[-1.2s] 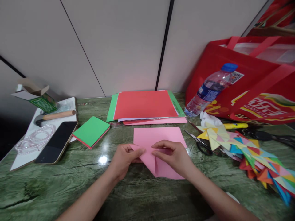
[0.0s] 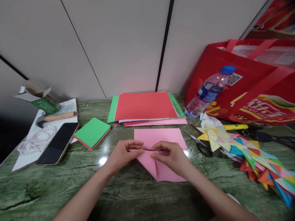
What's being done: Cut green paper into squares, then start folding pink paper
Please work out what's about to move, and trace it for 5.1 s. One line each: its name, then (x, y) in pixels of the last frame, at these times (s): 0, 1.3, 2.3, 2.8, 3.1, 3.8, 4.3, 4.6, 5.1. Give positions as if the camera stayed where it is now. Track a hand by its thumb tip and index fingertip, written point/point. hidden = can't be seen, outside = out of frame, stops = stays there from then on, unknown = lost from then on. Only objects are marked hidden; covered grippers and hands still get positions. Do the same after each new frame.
pink paper strip with folded corners: (163, 167) (166, 135) (162, 137) (155, 137) (152, 139) (150, 139) (152, 132) (150, 137) (150, 138)
left hand: (145, 151)/(145, 145) (150, 146)/(151, 145) (151, 148)/(153, 151) (145, 146)/(146, 146) (143, 145)/(143, 145) (141, 143)/(142, 143) stops
right hand: (152, 154)/(151, 151) (157, 143)/(158, 137) (153, 146)/(156, 139) (155, 146)/(154, 143) (158, 143)/(158, 145) (157, 144)/(156, 145) (152, 150)/(154, 153) (146, 157)/(146, 159) (140, 164)/(141, 160)

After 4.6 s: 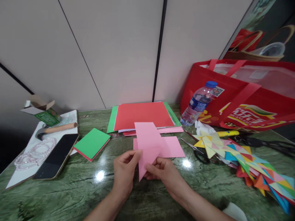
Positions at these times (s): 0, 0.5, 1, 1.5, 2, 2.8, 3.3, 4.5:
pink paper strip with folded corners: (149, 146) (149, 147) (150, 148) (151, 148) (146, 146) (148, 148) (148, 148) (159, 148)
right hand: (146, 165)/(147, 168) (141, 173)/(141, 169) (141, 177)/(141, 179) (150, 161)/(154, 165) (153, 157)/(153, 153) (156, 153)/(159, 157) (159, 150)/(159, 153) (155, 156)/(159, 143)

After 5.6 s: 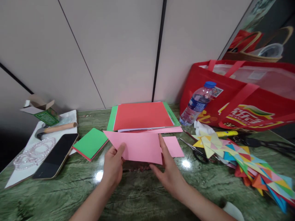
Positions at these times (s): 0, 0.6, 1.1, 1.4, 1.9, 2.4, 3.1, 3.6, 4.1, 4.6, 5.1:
pink paper strip with folded corners: (138, 147) (138, 147) (142, 151) (146, 146) (147, 175) (147, 178) (150, 175) (150, 175) (150, 175) (148, 176) (147, 171)
left hand: (127, 143)/(127, 142) (127, 142)/(128, 141) (135, 148)/(137, 147) (133, 157)/(133, 133) (137, 159)/(143, 160) (151, 164)/(145, 171) (153, 167)/(146, 173) (152, 167)/(145, 173) (152, 167)/(144, 173) (146, 159)/(139, 170) (143, 157)/(136, 168)
right hand: (153, 163)/(161, 137) (151, 160)/(149, 157) (156, 155)/(163, 149) (161, 149)/(170, 135) (156, 154)/(156, 141) (150, 160)/(151, 147) (151, 159)/(150, 150) (150, 159)/(150, 151) (150, 159)/(150, 151) (152, 157)/(150, 154) (153, 159)/(154, 154)

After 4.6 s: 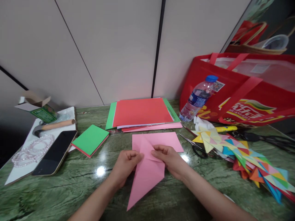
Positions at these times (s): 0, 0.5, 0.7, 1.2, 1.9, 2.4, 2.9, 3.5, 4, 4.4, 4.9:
pink paper strip with folded corners: (147, 171) (146, 166) (147, 173) (149, 176) stops
left hand: (145, 154)/(139, 165) (143, 153)/(135, 164) (148, 160)/(137, 170) (151, 164)/(142, 174) (153, 163)/(149, 170) (153, 163)/(148, 170) stops
right hand: (151, 153)/(149, 150) (152, 155)/(153, 150) (152, 153)/(151, 148) (155, 147)/(154, 146) (154, 148)/(154, 143) (153, 148)/(155, 144) (154, 147)/(154, 144) (157, 143)/(155, 145) (157, 143)/(155, 144) (155, 145)/(155, 143) (157, 146)/(157, 143)

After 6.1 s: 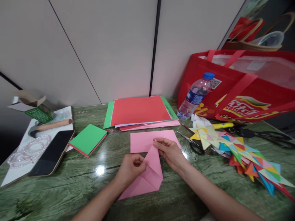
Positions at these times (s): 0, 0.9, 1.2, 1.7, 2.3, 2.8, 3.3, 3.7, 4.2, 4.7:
pink paper strip with folded corners: (147, 175) (147, 174) (147, 174) (147, 174) (146, 176) (144, 174) (144, 171) (142, 166) (140, 165) (143, 170)
left hand: (150, 162)/(147, 168) (150, 162)/(146, 168) (149, 161)/(145, 167) (150, 161)/(145, 168) (149, 159)/(144, 167) (146, 157)/(141, 165) (143, 155)/(140, 163) (139, 150)/(136, 158) (139, 151)/(136, 158) (143, 155)/(138, 162)
right hand: (155, 143)/(156, 141) (154, 143)/(156, 140) (155, 143)/(156, 140) (156, 142)/(158, 142) (151, 144)/(153, 147) (150, 146)/(153, 150) (147, 151)/(159, 157) (146, 155)/(153, 157) (147, 156)/(152, 156) (149, 158)/(153, 156)

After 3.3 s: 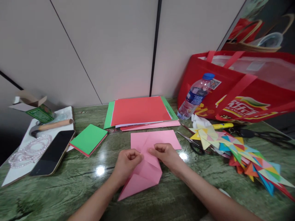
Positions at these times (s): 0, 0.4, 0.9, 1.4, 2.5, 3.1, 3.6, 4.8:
pink paper strip with folded corners: (145, 171) (143, 166) (140, 165) (143, 169) (146, 173) (145, 177) (144, 180) (145, 146)
left hand: (144, 155)/(140, 162) (140, 150)/(137, 158) (140, 151)/(137, 158) (143, 155)/(139, 162) (146, 158)/(141, 165) (147, 160)/(140, 168) (149, 162)/(142, 170) unknown
right hand: (148, 151)/(160, 157) (147, 155)/(153, 157) (148, 155)/(152, 156) (149, 158)/(154, 155) (150, 152)/(155, 152) (152, 148)/(156, 149) (154, 144)/(157, 149) (155, 142)/(155, 140)

